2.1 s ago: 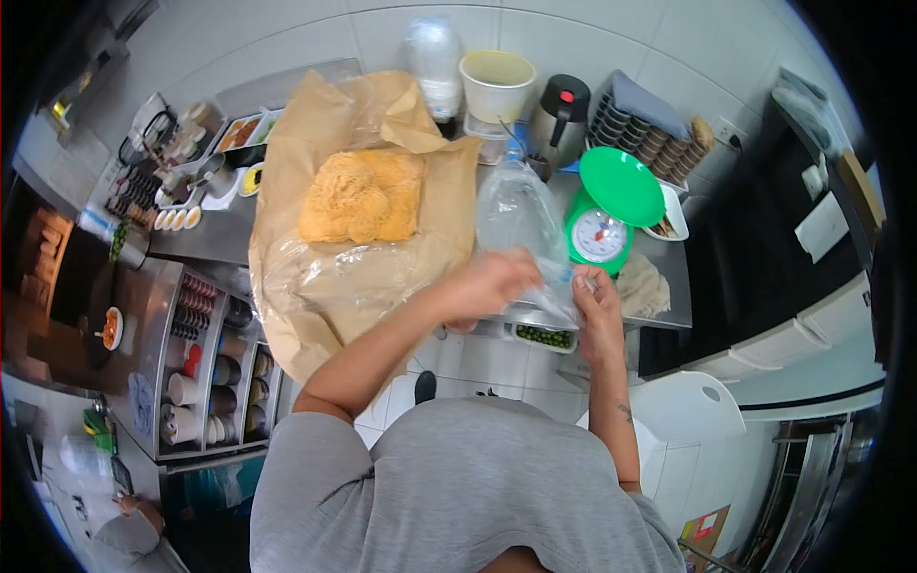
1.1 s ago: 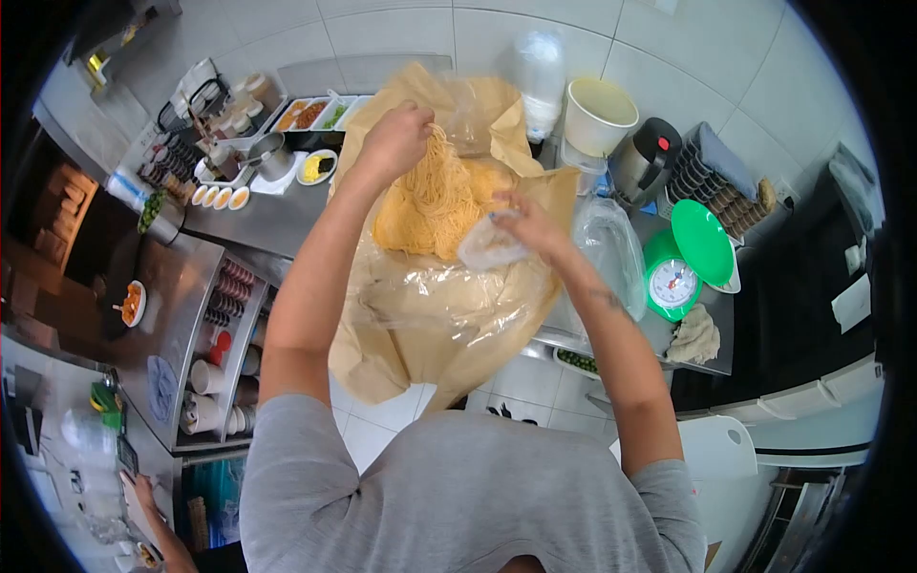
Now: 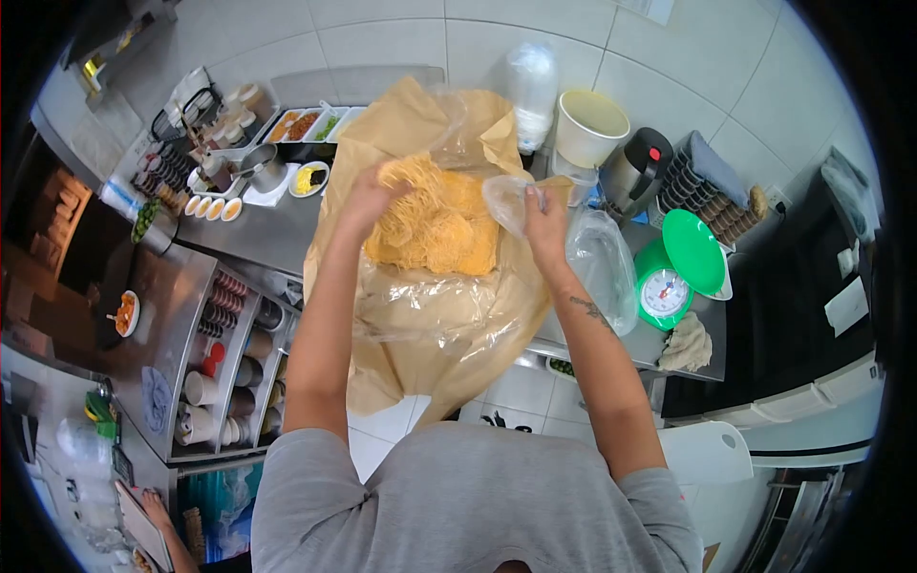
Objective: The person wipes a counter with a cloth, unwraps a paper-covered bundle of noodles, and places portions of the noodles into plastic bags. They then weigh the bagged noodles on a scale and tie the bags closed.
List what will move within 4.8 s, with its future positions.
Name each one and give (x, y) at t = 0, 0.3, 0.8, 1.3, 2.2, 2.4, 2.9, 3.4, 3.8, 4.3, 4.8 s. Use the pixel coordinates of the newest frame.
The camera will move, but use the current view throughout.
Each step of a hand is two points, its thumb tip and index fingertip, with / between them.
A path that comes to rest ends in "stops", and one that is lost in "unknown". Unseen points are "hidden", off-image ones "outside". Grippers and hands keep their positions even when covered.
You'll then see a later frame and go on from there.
small clear plastic bag: (507, 202) (484, 198) (463, 203) (483, 187) (601, 166) (695, 181) (703, 236) (691, 232) (657, 196) (525, 258) (518, 247)
portion of yellow noodles: (415, 203) (441, 208) (445, 238) (464, 202) (595, 198) (701, 205) (717, 241) (703, 235) (664, 233) (534, 262) (517, 273)
left hand: (410, 186)/(409, 166) (433, 197)/(435, 180) (440, 204)/(442, 199) (461, 157)/(460, 148) (549, 133)/(555, 132) (527, 180)/(525, 177) (498, 232)/(494, 228) (495, 243)/(494, 236) (453, 236)/(461, 221) (474, 202)/(485, 195) (509, 257)/(503, 247)
right hand: (528, 191)/(529, 197) (484, 182)/(483, 184) (455, 219)/(463, 228) (474, 138)/(478, 148) (645, 102)/(644, 116) (722, 127)/(721, 135) (724, 245)/(727, 241) (710, 228)/(718, 225) (688, 152)/(683, 144) (536, 230)/(535, 227) (542, 223)/(542, 204)

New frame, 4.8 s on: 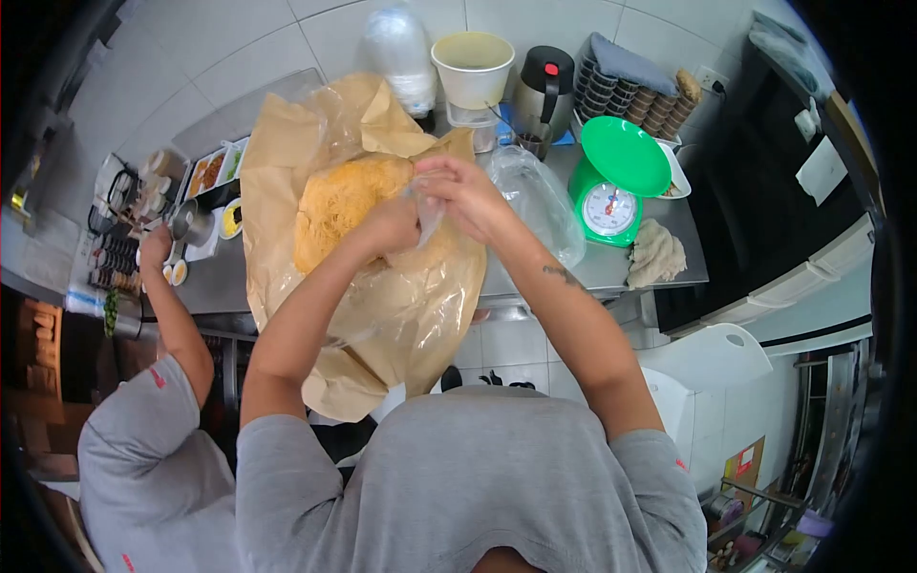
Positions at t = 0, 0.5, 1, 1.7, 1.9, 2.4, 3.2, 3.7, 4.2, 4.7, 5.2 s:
small clear plastic bag: (421, 215) (410, 219) (411, 235) (420, 214) (416, 224) (412, 220) (411, 211) (408, 211) (422, 212) (428, 208) (413, 201)
portion of yellow noodles: (415, 244) (417, 223) (423, 238) (417, 232) (419, 226) (412, 217) (407, 203) (402, 203) (413, 201) (420, 206) (403, 198)
left hand: (420, 227)/(413, 219) (384, 218)/(391, 218) (404, 223)/(416, 209) (411, 211)/(412, 204) (419, 220)/(416, 215) (409, 190)/(403, 193) (391, 161)/(382, 160) (385, 137)/(382, 147) (374, 133)/(372, 138) (397, 181)/(407, 178) (382, 160)/(394, 160)
right hand: (429, 184)/(427, 163) (451, 201)/(420, 206) (464, 195)/(421, 203) (427, 212)/(456, 196) (428, 204)/(437, 195) (441, 198)/(427, 189) (441, 185)/(423, 176) (423, 193)/(426, 179) (416, 147)/(420, 145) (421, 125)/(417, 130) (416, 224)/(422, 206)

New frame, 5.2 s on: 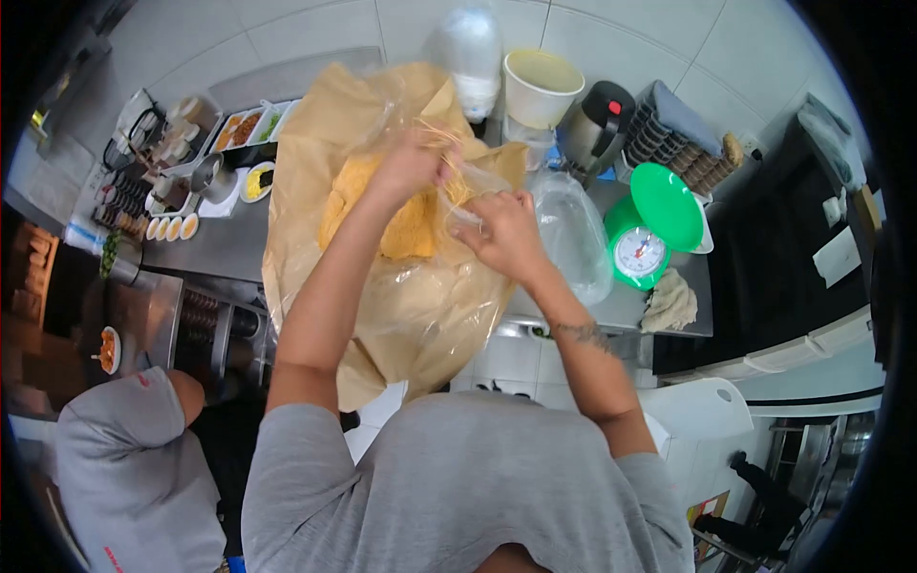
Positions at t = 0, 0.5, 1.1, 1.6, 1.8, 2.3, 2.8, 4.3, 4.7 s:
small clear plastic bag: (467, 208) (463, 217) (458, 217) (465, 220) (459, 218) (453, 233) (454, 232) (466, 209) (477, 210)
portion of yellow noodles: (458, 203) (463, 203) (449, 202) (462, 219) (447, 204) (445, 219) (452, 221) (466, 218) (476, 228)
left hand: (446, 160)/(457, 163) (438, 145)/(457, 148) (419, 142)/(445, 138) (421, 207)/(417, 189) (413, 150)/(412, 150) (353, 124)/(360, 126) (427, 210)/(435, 199) (413, 212)/(401, 190) (464, 179)/(462, 175)
right hand: (465, 232)/(475, 215) (471, 206)/(475, 196) (468, 205)/(475, 201) (457, 159)/(461, 160) (459, 194)/(455, 176) (440, 216)/(444, 198) (453, 212)/(452, 199) (474, 171)/(475, 169) (491, 172)/(489, 151)

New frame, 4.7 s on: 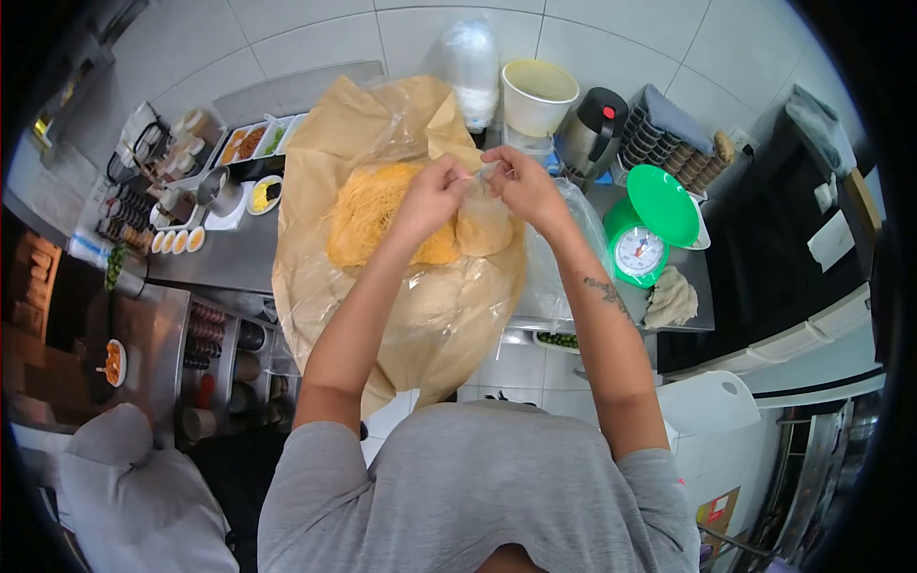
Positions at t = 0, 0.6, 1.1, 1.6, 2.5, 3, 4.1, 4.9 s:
small clear plastic bag: (483, 215) (495, 215) (476, 253) (490, 232) (511, 248) (522, 213) (517, 244) (613, 254)
portion of yellow noodles: (483, 232) (491, 236) (458, 275) (466, 259) (489, 268) (499, 235) (522, 245) (615, 255)
left hand: (470, 186)/(468, 182) (490, 223)/(489, 219) (493, 231)/(489, 222) (492, 196)/(494, 179) (558, 197)/(547, 209) (516, 258)/(498, 229) (510, 211)/(522, 226) (609, 237)/(598, 216)
right hand: (495, 178)/(492, 159) (508, 186)/(507, 173) (508, 220)/(515, 213) (528, 248)/(526, 205) (500, 276)/(492, 245) (537, 179)/(522, 194) (518, 236)/(512, 221) (629, 246)/(618, 224)

